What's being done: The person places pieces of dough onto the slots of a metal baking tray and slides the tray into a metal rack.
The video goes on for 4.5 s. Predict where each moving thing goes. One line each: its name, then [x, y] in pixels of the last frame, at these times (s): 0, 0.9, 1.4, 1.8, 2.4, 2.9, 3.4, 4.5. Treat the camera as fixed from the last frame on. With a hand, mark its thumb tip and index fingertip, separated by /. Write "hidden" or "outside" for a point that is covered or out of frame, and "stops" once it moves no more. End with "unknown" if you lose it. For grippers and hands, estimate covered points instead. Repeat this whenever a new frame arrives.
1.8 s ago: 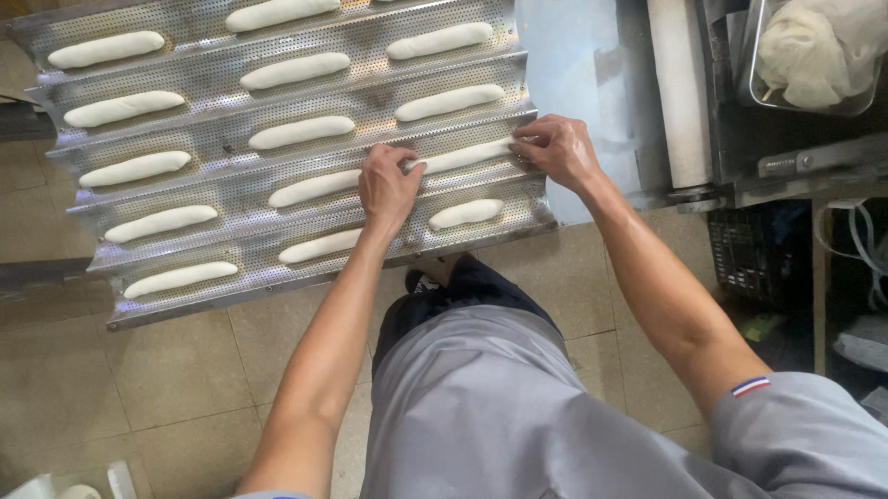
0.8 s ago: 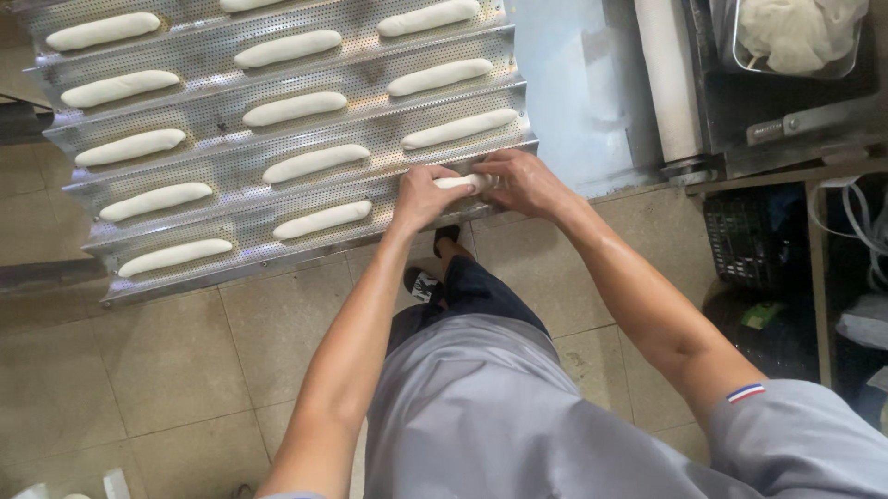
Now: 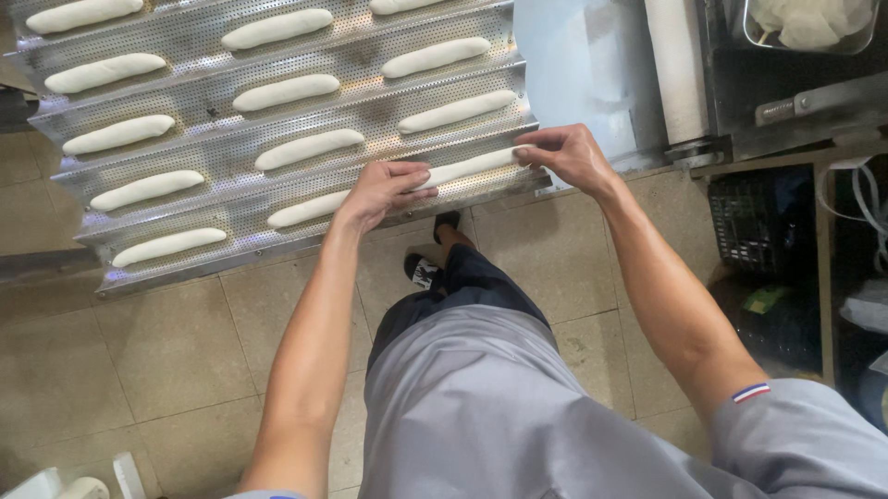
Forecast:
perforated metal baguette tray: hidden hidden hidden outside outside outside outside [363, 186]
white dough log: [469, 166] [468, 160] [496, 268] [496, 268] hidden hidden hidden hidden
white dough log: hidden hidden hidden hidden hidden hidden outside [335, 53]
white dough log: hidden hidden hidden hidden hidden hidden outside [351, 115]
white dough log: hidden hidden hidden hidden hidden hidden outside [313, 272]
white dough log: hidden hidden hidden hidden hidden hidden outside [368, 225]
white dough log: hidden hidden hidden hidden hidden hidden outside [380, 274]
white dough log: hidden hidden hidden hidden hidden hidden outside [455, 44]
white dough log: hidden hidden hidden hidden hidden hidden outside [471, 94]
left hand: [424, 172]/[428, 168] [432, 170]/[420, 159] [359, 176]/[358, 161] [172, 293]/[185, 274] [4, 353]/[24, 328] outside outside [250, 289]/[265, 302]
right hand: [520, 152]/[518, 142] [520, 147]/[520, 135] [454, 133]/[447, 120] [241, 209]/[231, 201] outside outside [260, 78]/[271, 103] [582, 98]/[582, 106]

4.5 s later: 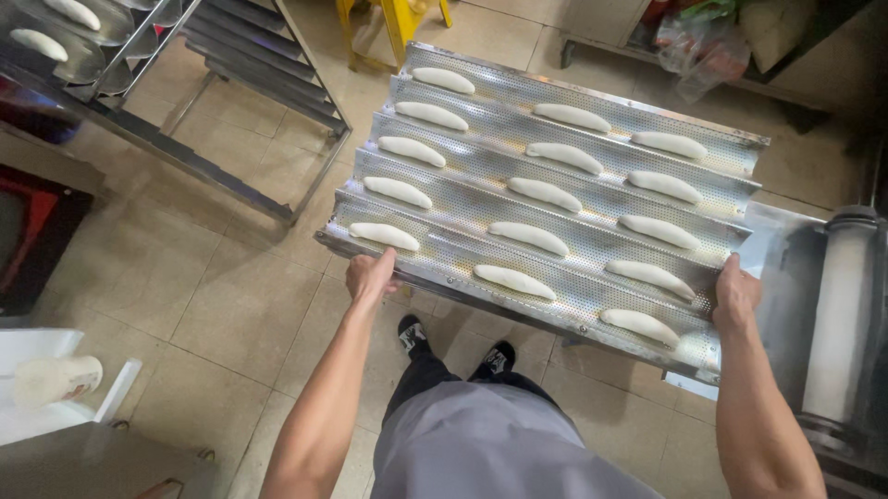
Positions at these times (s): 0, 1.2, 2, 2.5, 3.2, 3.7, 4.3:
perforated metal baguette tray: [541, 208] [566, 161] stops
white dough log: [443, 79] [435, 63] [444, 19] [468, 33] [471, 31] outside outside
white dough log: [431, 115] [464, 133] [464, 133] [464, 133] [464, 133] [470, 125] [478, 88]
white dough log: [412, 150] [451, 171] stops
white dough log: [398, 191] [439, 183] stops
white dough log: [384, 236] [431, 232] stops
white dough log: [572, 116] [581, 75] stops
white dough log: [563, 155] [585, 125] stops
white dough log: [544, 193] hidden [529, 57] stops
white dough log: [529, 237] [516, 62] stops
white dough log: [515, 281] [548, 311] stops
white dough log: [670, 144] [667, 102] stops
white dough log: [663, 184] [674, 154] stops
left hand: [391, 248]/[390, 268] [438, 116]/[438, 104] [480, 117]/[477, 116] [457, 117]/[459, 121] [460, 117]/[460, 111] [480, 137]/[474, 158] [484, 137]/[487, 143]
right hand: [739, 252]/[732, 264] [476, 107]/[476, 97] [499, 137]/[501, 126] [534, 142]/[535, 137] [537, 141]/[541, 129] [467, 170]/[470, 160] [502, 148]/[504, 141]

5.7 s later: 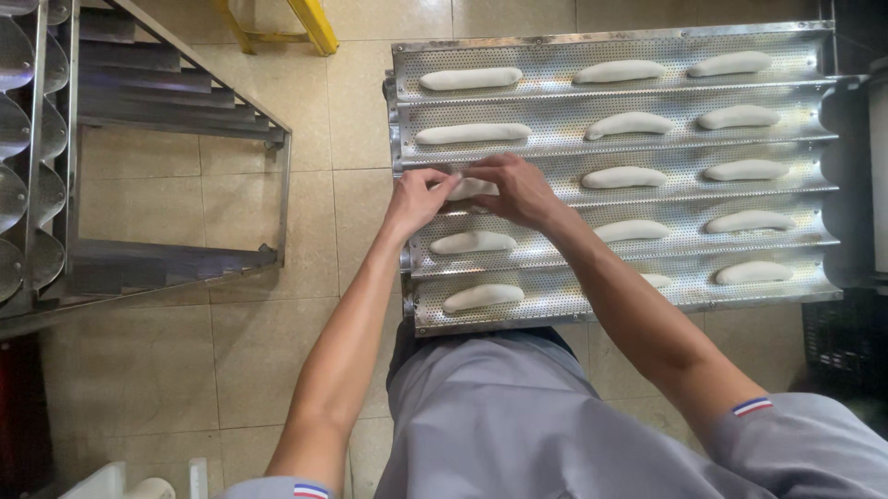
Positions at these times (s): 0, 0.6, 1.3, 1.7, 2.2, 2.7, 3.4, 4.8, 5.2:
white dough log: [473, 243] [473, 243] [473, 243] [452, 227] [449, 208] [465, 205] [458, 196] [475, 166] [475, 166]
white dough log: [483, 297] [483, 297] [483, 297] [483, 297] [483, 297] [483, 297] [483, 297] [482, 255] [486, 246]
left hand: [457, 178]/[449, 180] [440, 178]/[440, 166] [444, 179]/[439, 172] [437, 200]/[435, 196] [453, 207]/[447, 193] [425, 206]/[424, 198] [420, 196]/[415, 188] [442, 218]/[443, 212] [433, 220]/[425, 214]
right hand: [471, 203]/[464, 174] [508, 173]/[508, 164] [529, 172]/[530, 159] [448, 243]/[436, 230] [469, 219]/[463, 198] [503, 201]/[502, 188] [497, 206]/[495, 194] [512, 216]/[511, 204] [530, 213]/[537, 202]

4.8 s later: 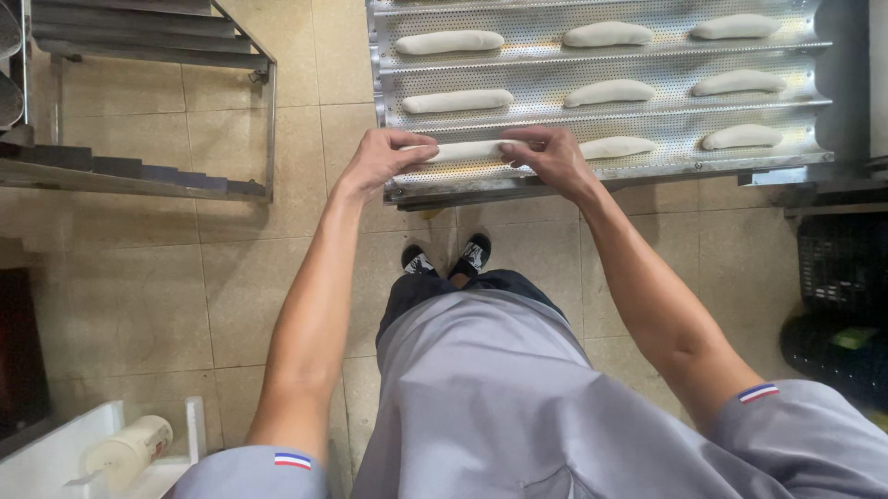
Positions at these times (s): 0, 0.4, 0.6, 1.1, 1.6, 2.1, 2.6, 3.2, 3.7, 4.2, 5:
white dough log: [465, 150] [471, 154] [473, 152] [525, 15] stops
left hand: [430, 151]/[431, 146] [421, 157]/[412, 150] [428, 159]/[420, 153] [451, 124]/[439, 121] outside outside outside outside outside outside outside
right hand: [504, 148]/[503, 136] [523, 148]/[530, 136] [523, 148]/[527, 137] [573, 85]/[570, 75] outside outside outside outside [560, 9]/outside outside outside

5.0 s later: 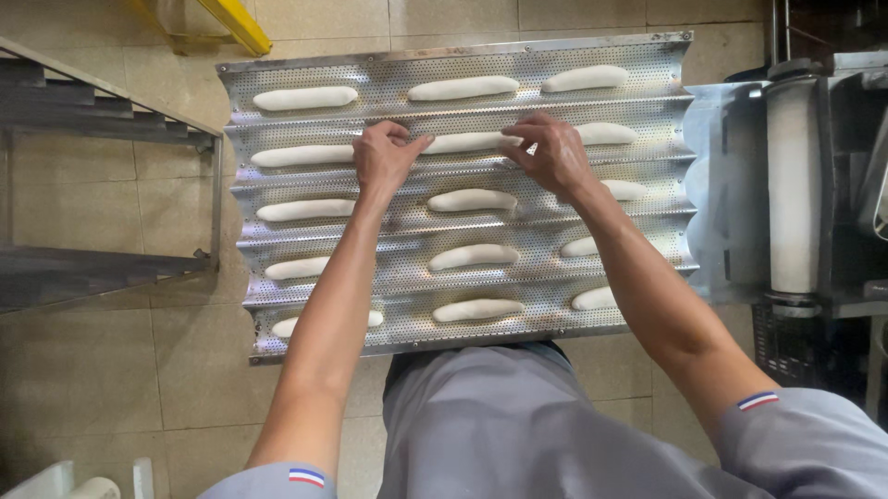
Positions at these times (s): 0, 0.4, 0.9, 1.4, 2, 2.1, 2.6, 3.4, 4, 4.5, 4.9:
white dough log: [469, 141] [435, 76] stops
white dough log: [472, 201] [454, 202] [472, 184] [469, 192] [446, 195] [446, 192] [448, 138] stops
white dough log: [473, 256] [473, 256] [473, 256] [473, 256] [473, 256] [473, 256] [448, 231] [453, 212] [450, 186] stops
white dough log: [477, 310] [477, 310] [477, 310] [477, 310] [477, 310] [477, 310] [477, 310] [477, 310] [477, 310] [455, 249] [443, 231]
left hand: [430, 144]/[406, 143] [439, 169]/[437, 170] [467, 177]/[463, 168] [439, 185]/[438, 181] [408, 197]/[402, 190] [404, 193]/[392, 178] [438, 188]/[447, 200] [423, 200]/[426, 192] [403, 201]/[398, 197] [449, 207]/[454, 223] [447, 221]/[444, 205]
right hand: [503, 148]/[502, 134] [449, 209]/[441, 195] [496, 198]/[492, 174] [503, 188]/[501, 176] [498, 196]/[499, 179] [491, 200]/[493, 186] [445, 241]/[439, 215] [499, 200]/[497, 184] [475, 225]/[477, 218] [465, 253]/[451, 225] [478, 233]/[472, 215]

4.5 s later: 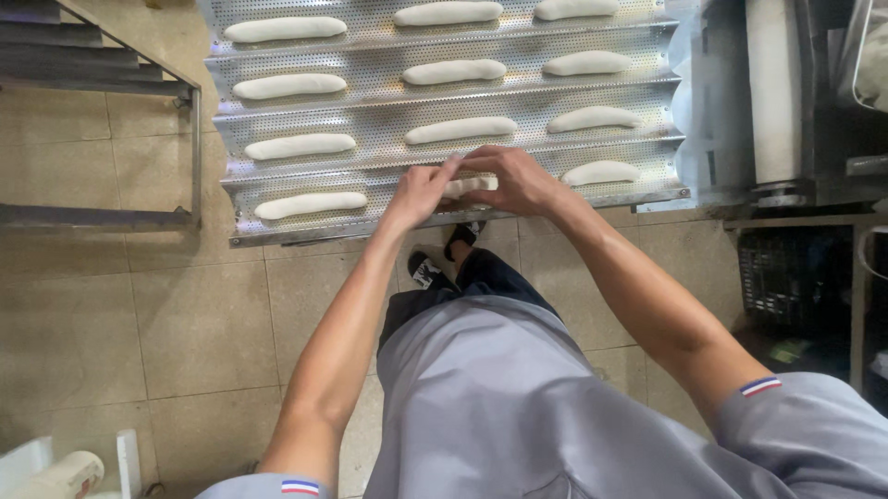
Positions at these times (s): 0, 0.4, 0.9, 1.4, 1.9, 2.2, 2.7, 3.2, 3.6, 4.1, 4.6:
white dough log: [469, 184] [460, 161] [455, 178] [456, 177] [498, 160] stops
white dough log: [590, 3] [590, 3] [590, 3] [590, 3] [590, 3] outside outside outside outside outside outside
left hand: [453, 158]/[457, 176] [455, 167]/[449, 152] [417, 174]/[421, 166] [407, 177]/[402, 175] [488, 46]/[486, 51] outside outside outside outside outside outside/[512, 34]
right hand: [471, 202]/[456, 174] [485, 181]/[477, 163] [491, 173]/[489, 160] [507, 173]/[504, 155] [550, 14]/outside outside outside outside outside outside [546, 38]/[536, 2]

